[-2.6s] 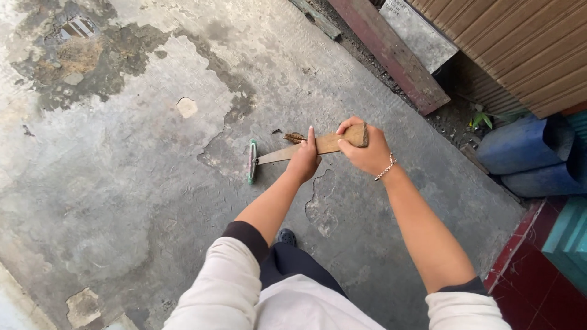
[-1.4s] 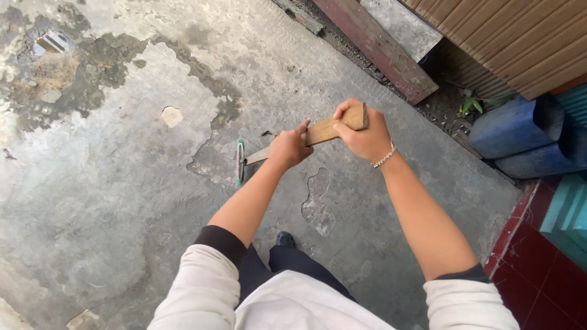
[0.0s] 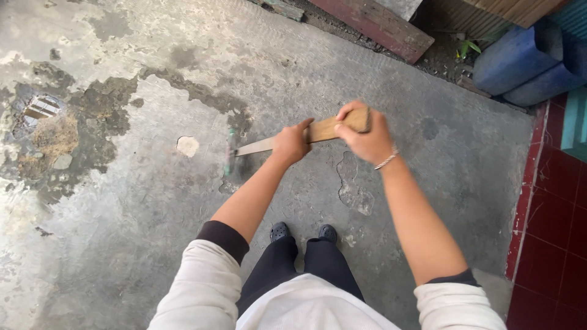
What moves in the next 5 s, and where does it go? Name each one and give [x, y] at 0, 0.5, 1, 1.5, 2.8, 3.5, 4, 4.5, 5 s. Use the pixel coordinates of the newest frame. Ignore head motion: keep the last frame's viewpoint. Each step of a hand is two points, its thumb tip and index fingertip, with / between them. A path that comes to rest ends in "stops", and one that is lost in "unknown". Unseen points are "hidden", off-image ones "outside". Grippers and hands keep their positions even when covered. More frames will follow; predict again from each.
green broom with wooden handle: [273, 143] [274, 159] [341, 129] [315, 165] [410, 123] [342, 177] [407, 131] [318, 151] [329, 145]
left hand: [307, 145]/[311, 118] [305, 164]/[307, 143] [370, 136]/[370, 113] [333, 165]/[332, 153] [395, 138]/[386, 122] [357, 174]/[350, 164] [395, 142]/[386, 125] [335, 153]/[335, 125] [340, 155]/[344, 128]
right hand: [339, 126]/[341, 121] [334, 147]/[335, 141] [404, 117]/[405, 112] [378, 150]/[380, 145] [448, 110]/[448, 105] [410, 150]/[411, 144] [446, 123]/[445, 118] [384, 132]/[388, 126] [391, 147]/[395, 143]

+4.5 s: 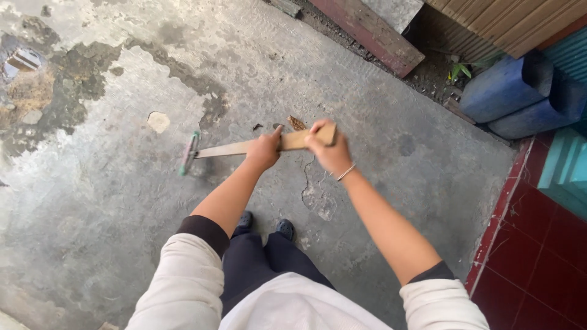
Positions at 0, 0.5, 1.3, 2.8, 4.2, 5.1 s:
green broom with wooden handle: [249, 147] [267, 143] [209, 143] [325, 126] [312, 148] [318, 137]
left hand: [277, 153]/[281, 125] [287, 156]/[294, 129] [242, 156]/[255, 138] [353, 140]/[360, 117] [342, 153]/[343, 131] [327, 145]/[322, 126]
right hand: [308, 137]/[313, 132] [316, 154]/[319, 150] [260, 162]/[266, 155] [391, 125]/[395, 120] [389, 140]/[391, 136] [334, 138]/[333, 132]

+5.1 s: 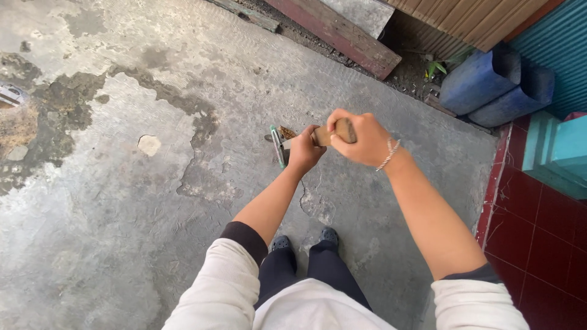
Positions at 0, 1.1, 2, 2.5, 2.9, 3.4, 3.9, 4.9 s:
green broom with wooden handle: [317, 138] [347, 136] [383, 160] [387, 172] [357, 213] [412, 167] [344, 229] [433, 157]
left hand: [325, 148]/[319, 131] [347, 149]/[340, 128] [396, 152]/[388, 134] [399, 157]/[390, 139] [366, 194]/[355, 183] [401, 165]/[390, 157] [356, 206]/[345, 194] [409, 166]/[398, 151]
right hand: [335, 133]/[334, 128] [378, 121]/[377, 116] [452, 127]/[452, 122] [464, 133]/[464, 129] [415, 173]/[414, 168] [454, 170]/[449, 163] [400, 186]/[400, 181] [487, 152]/[483, 146]

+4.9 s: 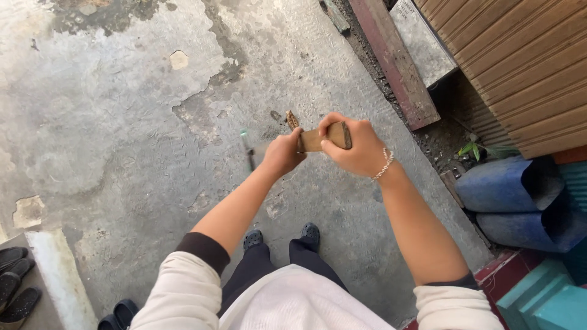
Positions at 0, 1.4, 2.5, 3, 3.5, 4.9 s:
green broom with wooden handle: [306, 141] [273, 193] [266, 207] [269, 220] [372, 183] [354, 196]
left hand: [304, 154]/[302, 133] [291, 186]/[293, 174] [296, 196]/[294, 179] [299, 207]/[294, 194] [364, 187]/[356, 168] [369, 188]/[370, 163]
right hand: [326, 142]/[325, 136] [331, 185]/[332, 179] [335, 188]/[335, 181] [330, 203]/[330, 197] [411, 190]/[410, 182] [429, 181]/[429, 174]

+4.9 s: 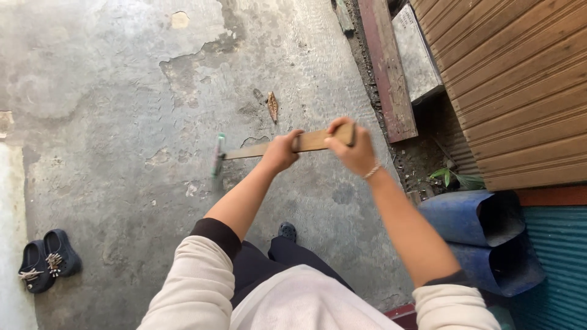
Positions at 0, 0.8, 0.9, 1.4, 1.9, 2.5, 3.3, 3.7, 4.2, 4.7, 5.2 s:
green broom with wooden handle: [267, 148] [309, 150] [307, 148] [258, 154] [318, 141] [244, 112] [273, 93] [241, 105] [288, 101] [241, 95] [281, 103]
left hand: [295, 154]/[301, 130] [337, 157]/[337, 131] [335, 153]/[335, 127] [278, 156]/[276, 149] [341, 148]/[343, 126] [261, 130]/[261, 129] [300, 117]/[303, 102] [264, 145]/[265, 119] [321, 127]/[321, 116] [272, 114]/[271, 116] [311, 125]/[316, 107]
right hand: [328, 141]/[330, 134] [372, 141]/[375, 135] [371, 133]/[373, 128] [304, 162]/[309, 157] [383, 131]/[386, 126] [281, 129]/[290, 123] [324, 95]/[331, 91] [278, 122]/[282, 117] [350, 98]/[353, 96] [282, 108]/[292, 107] [331, 100]/[338, 95]

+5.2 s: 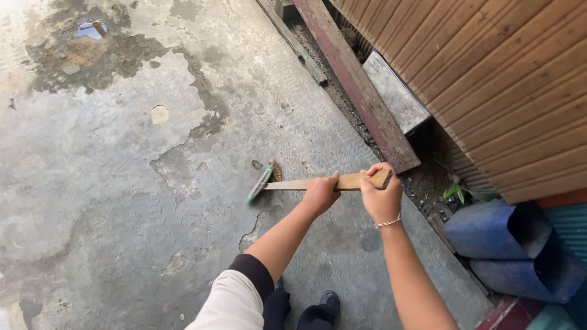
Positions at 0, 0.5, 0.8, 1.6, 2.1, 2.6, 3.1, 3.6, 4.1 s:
green broom with wooden handle: [306, 184] [276, 162] [267, 174] [290, 180] [297, 201] [332, 196] [287, 204] [369, 195] [329, 216]
left hand: [337, 192]/[337, 173] [299, 172]/[304, 161] [289, 192]/[292, 180] [317, 200]/[320, 181] [325, 217]/[324, 196] [358, 212]/[359, 182] [316, 216]/[317, 194] [396, 204]/[394, 180] [349, 212]/[344, 204]
right hand: [363, 177]/[370, 173] [324, 180]/[333, 178] [307, 200]/[315, 197] [342, 205]/[351, 202] [352, 216]/[359, 213] [385, 213]/[394, 212] [346, 216]/[354, 211] [443, 201]/[451, 197] [393, 211]/[399, 204]

